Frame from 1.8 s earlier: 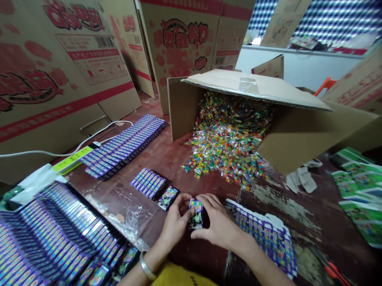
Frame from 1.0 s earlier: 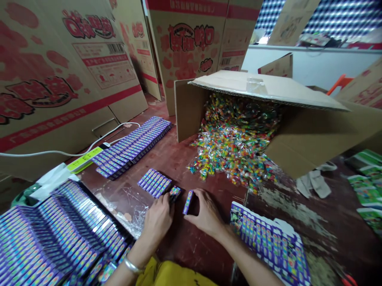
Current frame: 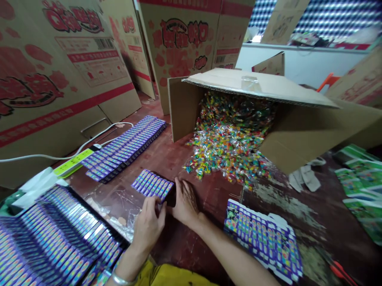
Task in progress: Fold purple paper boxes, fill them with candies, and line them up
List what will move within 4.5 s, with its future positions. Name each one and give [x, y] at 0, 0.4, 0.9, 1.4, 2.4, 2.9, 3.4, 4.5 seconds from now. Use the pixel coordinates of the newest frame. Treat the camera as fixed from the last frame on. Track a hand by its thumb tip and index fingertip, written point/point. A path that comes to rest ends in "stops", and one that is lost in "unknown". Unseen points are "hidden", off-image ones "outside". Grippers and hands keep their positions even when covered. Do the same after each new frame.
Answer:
purple candy box: [232, 216] [233, 218] [238, 217] [226, 222] [218, 217] [215, 222] [212, 222] [192, 215]
left hand: [163, 205]/[160, 204] [223, 239]/[218, 230] [234, 234]/[224, 207] [222, 227]/[228, 214] [213, 215]/[211, 199] [208, 214]/[203, 203] [206, 218]/[206, 199] [189, 223]/[191, 216]
right hand: [166, 206]/[176, 178] [235, 194]/[232, 196] [239, 199]/[242, 203] [223, 224]/[222, 213] [219, 206]/[217, 199] [214, 205]/[215, 205] [210, 200]/[215, 207] [205, 175]/[202, 178]

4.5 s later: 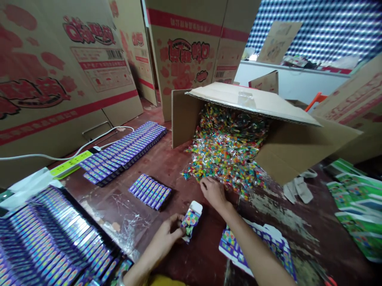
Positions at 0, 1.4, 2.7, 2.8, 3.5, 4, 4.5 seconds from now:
purple candy box: [190, 222] [201, 225] [187, 216] [181, 205] [166, 200] [159, 190] [161, 188]
left hand: [186, 230]/[188, 224] [200, 223]/[194, 210] [180, 210]/[177, 196] [160, 192]/[157, 184] [145, 184]/[142, 176] [143, 175]/[140, 167] [134, 182]/[127, 172]
right hand: [203, 183]/[201, 186] [206, 209]/[207, 203] [184, 230]/[184, 202] [178, 220]/[184, 194] [157, 215]/[173, 188] [150, 204]/[168, 177] [161, 215]/[178, 181]

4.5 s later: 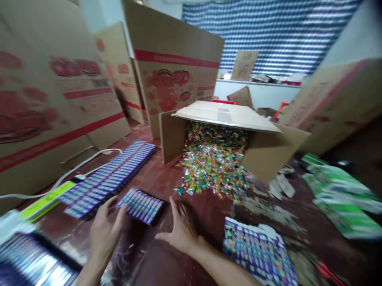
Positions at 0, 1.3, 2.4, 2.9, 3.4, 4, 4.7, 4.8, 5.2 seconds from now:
purple candy box: [229, 237] [229, 237] [228, 226] [222, 222] [216, 224] [225, 231] [218, 232] [219, 232] [214, 232]
left hand: [129, 205]/[121, 196] [227, 257]/[231, 236] [220, 250]/[216, 223] [220, 235]/[223, 232] [215, 221]/[210, 221] [219, 228]/[217, 216] [215, 227]/[209, 218] [216, 228]/[210, 218] [210, 225]/[207, 212]
right hand: [160, 236]/[174, 196] [253, 243]/[263, 225] [229, 213]/[229, 216] [225, 235]/[219, 225] [219, 221]/[219, 227] [226, 219]/[222, 214] [217, 216]/[219, 216] [218, 212]/[221, 217] [214, 216]/[215, 219]

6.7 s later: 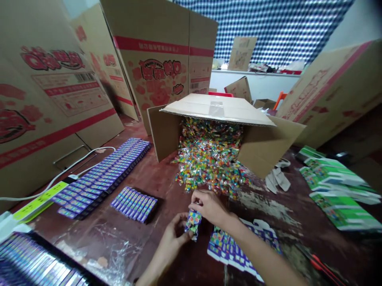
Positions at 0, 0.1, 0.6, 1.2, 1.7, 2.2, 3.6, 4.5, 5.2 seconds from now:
purple candy box: [193, 222] [194, 226] [199, 223] [197, 230] [194, 232] [175, 227] [154, 211] stops
purple candy box: [216, 241] [216, 241] [216, 241] [216, 241] [216, 241] [216, 241] [221, 226] [214, 222] [209, 227]
left hand: [195, 232]/[193, 220] [195, 228]/[194, 221] [199, 227]/[195, 212] [197, 228]/[189, 216] [193, 229]/[190, 216] [173, 226]/[170, 214] [218, 248]/[210, 224] [201, 222]/[202, 220] [197, 228]/[197, 217]
right hand: [190, 207]/[192, 206] [189, 207]/[192, 210] [202, 215]/[201, 212] [196, 216]/[199, 214] [196, 209]/[199, 218] [178, 240]/[175, 212] [221, 211]/[223, 216] [206, 224]/[207, 223] [204, 219]/[203, 221]

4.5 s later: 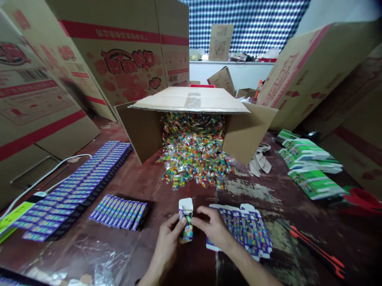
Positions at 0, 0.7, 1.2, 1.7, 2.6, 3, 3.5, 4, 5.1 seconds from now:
purple candy box: [186, 222] [185, 227] [177, 233] [176, 234] [174, 221] [180, 215] [179, 215] [179, 218] [178, 230]
small wrapped candy: hidden hidden hidden hidden [200, 178] [186, 199] hidden hidden hidden
left hand: [186, 219]/[189, 216] [183, 225]/[183, 214] [179, 225]/[174, 216] [178, 226]/[177, 214] [176, 229]/[177, 221] [184, 224]/[185, 217] [182, 221]/[184, 214] [182, 223]/[178, 211] [178, 228]/[176, 212]
right hand: [191, 219]/[193, 218] [190, 214]/[189, 217] [180, 216]/[184, 215] [181, 220]/[183, 218] [202, 175]/[202, 177] [191, 193]/[192, 198] [186, 202]/[181, 205] [186, 212]/[185, 205] [179, 209]/[184, 215]

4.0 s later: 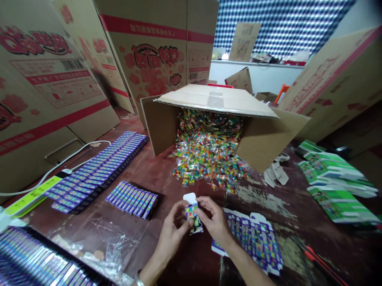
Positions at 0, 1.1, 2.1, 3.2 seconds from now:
purple candy box: [193, 214] [190, 226] [172, 216] [154, 208]
left hand: [194, 220]/[190, 207] [189, 224]/[187, 208] [167, 220]/[162, 214] [219, 248]/[213, 232]
right hand: [198, 210]/[197, 202] [191, 206]/[195, 212] [173, 232]/[170, 204] [227, 214]/[221, 204]

